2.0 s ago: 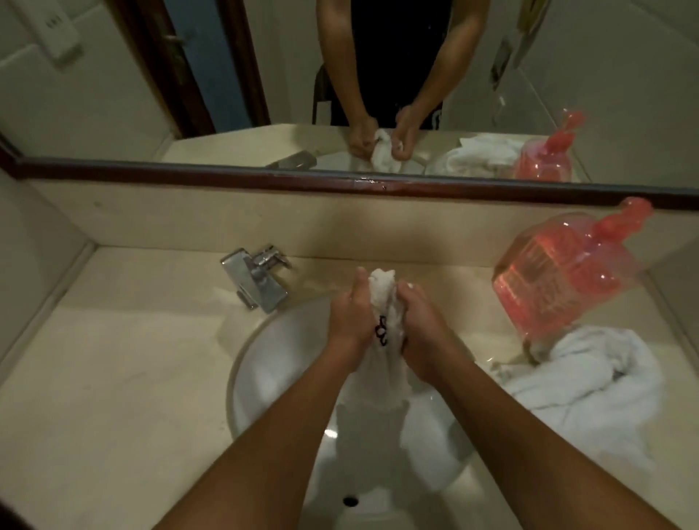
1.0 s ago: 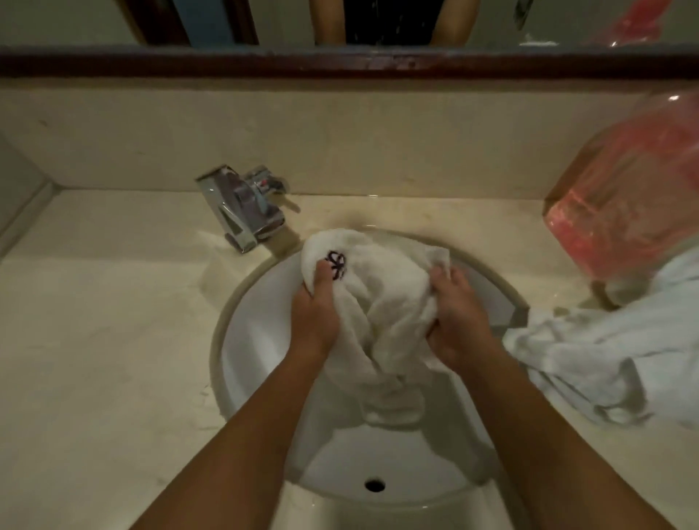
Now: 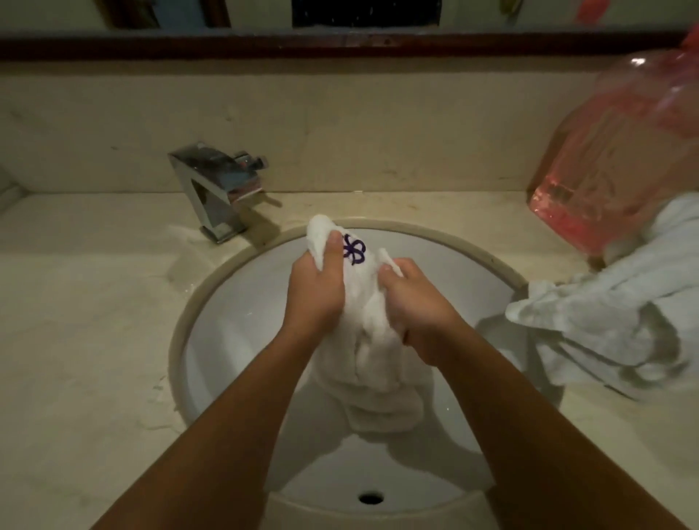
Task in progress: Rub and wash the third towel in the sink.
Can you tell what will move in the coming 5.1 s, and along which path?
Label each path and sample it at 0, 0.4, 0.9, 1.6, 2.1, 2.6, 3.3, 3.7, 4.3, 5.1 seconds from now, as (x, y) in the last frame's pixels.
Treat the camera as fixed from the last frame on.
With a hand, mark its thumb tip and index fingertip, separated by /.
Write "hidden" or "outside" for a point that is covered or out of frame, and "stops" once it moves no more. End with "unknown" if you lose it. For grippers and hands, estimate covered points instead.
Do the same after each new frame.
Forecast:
white towel with purple flower: (366, 333) (364, 335) (360, 338) (350, 336) (354, 326) (370, 322) (358, 343) (376, 341) (378, 327) (369, 343)
left hand: (330, 230)/(344, 249) (322, 240)/(327, 276) (343, 217)/(359, 251) (333, 214)/(351, 252) (280, 198)/(320, 239) (298, 211)/(309, 236) (327, 213)/(362, 254) (350, 221)/(388, 259) (303, 210)/(337, 243) (339, 225)/(376, 241)
right hand: (383, 259)/(374, 263) (407, 256)/(402, 251) (376, 235)/(368, 238) (372, 237)/(358, 236) (380, 264)/(416, 242) (396, 236)/(361, 249) (382, 218)/(381, 231) (401, 218)/(383, 226) (410, 232)/(376, 238) (384, 227)/(364, 240)

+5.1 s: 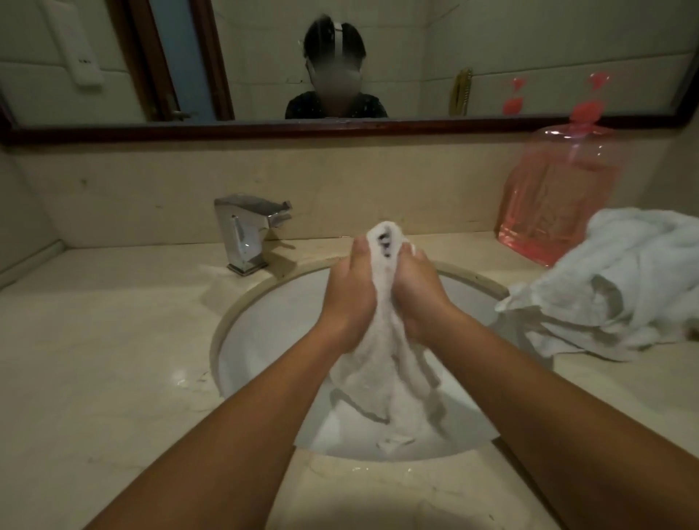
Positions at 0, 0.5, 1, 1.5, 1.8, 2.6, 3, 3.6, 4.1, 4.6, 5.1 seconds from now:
white towel with purple flower: (384, 339) (380, 339) (391, 365) (383, 352) (372, 344) (374, 334) (376, 332) (376, 360) (371, 362) (363, 371) (380, 367)
left hand: (356, 235)/(384, 252) (346, 248)/(348, 269) (370, 327)/(331, 344) (361, 278)/(366, 302) (345, 263)/(361, 284) (351, 247)/(363, 267) (361, 243)/(374, 267) (360, 284)/(318, 303) (355, 307)/(337, 323) (349, 311)/(361, 332) (346, 302)/(352, 338)
right hand: (389, 240)/(374, 254) (419, 287)/(429, 292) (414, 340)/(413, 340) (390, 284)/(400, 295) (381, 275)/(379, 277) (392, 258)/(378, 267) (400, 258)/(388, 265) (395, 309)/(395, 313) (386, 318)/(384, 330) (371, 307)/(368, 325) (401, 312)/(408, 327)

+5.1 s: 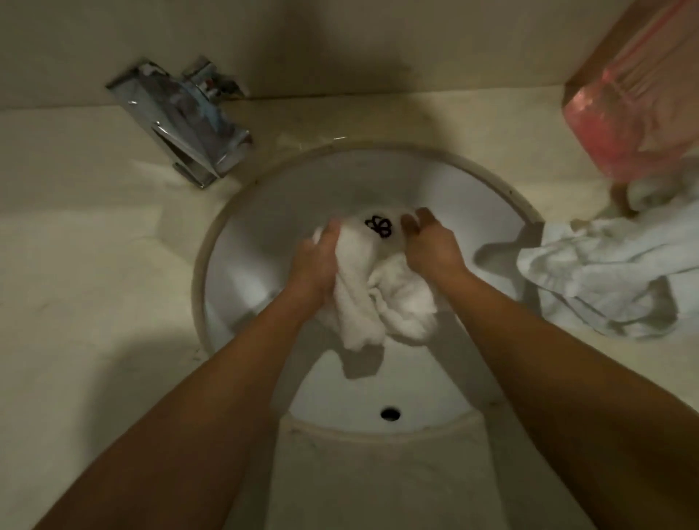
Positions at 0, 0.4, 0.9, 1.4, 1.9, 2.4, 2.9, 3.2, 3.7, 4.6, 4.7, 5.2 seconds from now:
white towel with purple flower: (376, 280) (374, 278) (369, 271) (377, 286) (357, 269) (374, 279) (369, 279) (375, 278) (375, 270) (382, 286) (388, 288) (374, 274)
left hand: (341, 215)/(346, 243) (367, 233)/(310, 250) (347, 208)/(359, 225) (361, 222)/(375, 239) (346, 206)/(364, 223) (321, 236)/(308, 230) (345, 247)/(332, 268) (371, 189)/(338, 230) (372, 200)/(374, 215) (364, 211)/(377, 236) (366, 213)/(379, 238) (329, 160)/(395, 201)
right hand: (406, 216)/(410, 224) (375, 239)/(399, 239) (379, 213)/(373, 222) (404, 215)/(388, 231) (378, 226)/(358, 240) (435, 243)/(442, 227) (397, 241)/(410, 244) (406, 253)/(416, 237) (390, 216)/(394, 222) (400, 233)/(387, 241) (409, 232)/(397, 240) (413, 203)/(392, 217)

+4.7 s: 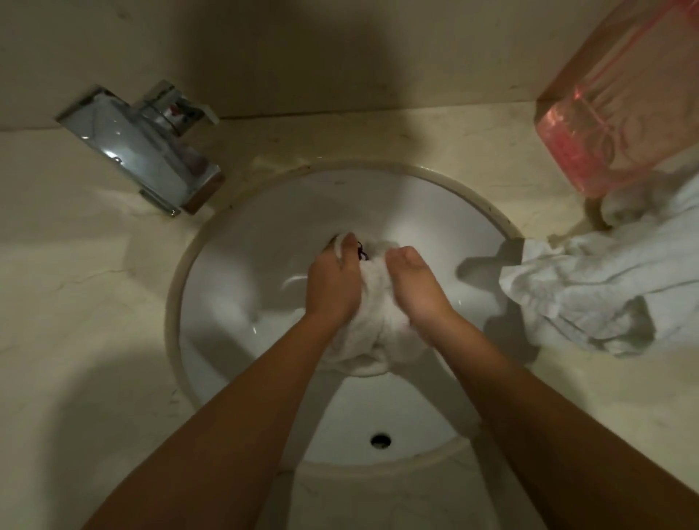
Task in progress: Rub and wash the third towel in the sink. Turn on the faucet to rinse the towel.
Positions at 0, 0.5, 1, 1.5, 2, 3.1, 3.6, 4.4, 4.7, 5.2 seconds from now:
white towel with purple flower: (374, 308) (358, 298) (381, 303) (385, 306) (373, 304) outside outside outside outside (401, 192)
left hand: (347, 233)/(361, 256) (307, 185)/(376, 223) (327, 225)/(352, 257) (374, 214)/(386, 252) (356, 204)/(372, 245) unknown
right hand: (391, 250)/(380, 259) (394, 226)/(374, 238) (429, 242)/(414, 246) (411, 231)/(392, 242) (409, 236)/(385, 254) outside outside outside outside (454, 97)/(436, 110)

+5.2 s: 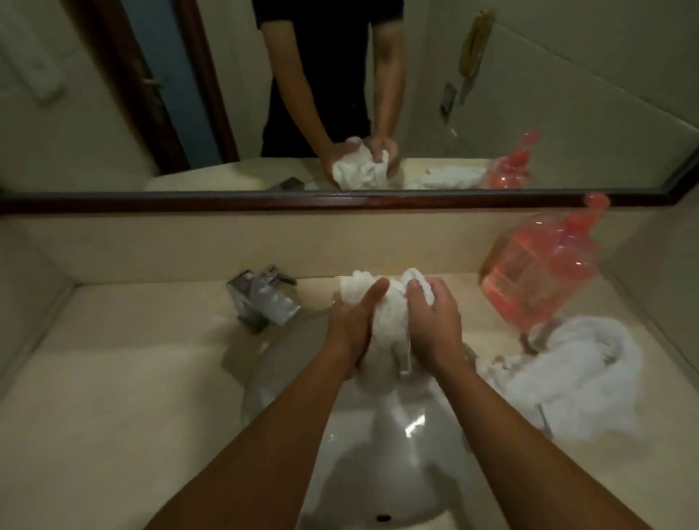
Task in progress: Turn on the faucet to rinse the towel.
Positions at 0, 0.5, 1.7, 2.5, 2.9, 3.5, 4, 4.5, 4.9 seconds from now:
white towel with purple flower: (389, 322) (317, 380) (314, 361) (304, 355) (302, 358) (326, 375) (319, 368) (315, 356) (308, 362)
left hand: (386, 278)/(368, 285) (290, 335)/(312, 346) (275, 324)/(311, 333) (257, 325)/(293, 328) (247, 328)/(297, 321) (286, 331)/(298, 334) (288, 331)/(308, 340) (255, 324)/(268, 317) (258, 326)/(271, 318)
right hand: (411, 282)/(404, 286) (301, 274)/(297, 279) (325, 319)/(319, 332) (333, 336)/(349, 334) (333, 334)/(329, 334) (348, 349)/(333, 361) (354, 320)/(308, 332) (354, 321)/(331, 325) (319, 360)/(330, 322)

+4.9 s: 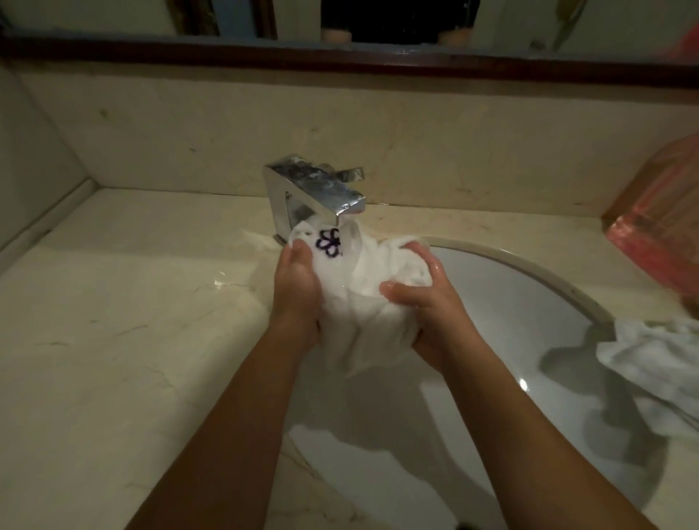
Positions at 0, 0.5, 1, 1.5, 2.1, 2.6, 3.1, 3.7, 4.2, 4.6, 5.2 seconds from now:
white towel with purple flower: (360, 297) (358, 304) (357, 307) (355, 311) (364, 282) (356, 297) (367, 282) (365, 295) (365, 299) (364, 309) (365, 282)
left hand: (299, 239)/(316, 239) (339, 222)/(332, 230) (330, 235)/(335, 241) (328, 239)/(343, 247) (311, 242)/(360, 265) (314, 216)/(349, 238) (317, 220)/(372, 257) (370, 235)/(358, 236) (352, 235)/(353, 234) (306, 226)/(331, 234) (315, 229)/(367, 260)
right hand: (378, 293)/(396, 246) (360, 269)/(372, 249) (381, 255)/(368, 263) (376, 262)/(380, 280) (381, 261)/(401, 235) (377, 256)/(384, 258) (382, 244)/(386, 235) (380, 235)/(372, 249) (382, 235)/(373, 268) (347, 260)/(367, 254) (398, 230)/(349, 252)

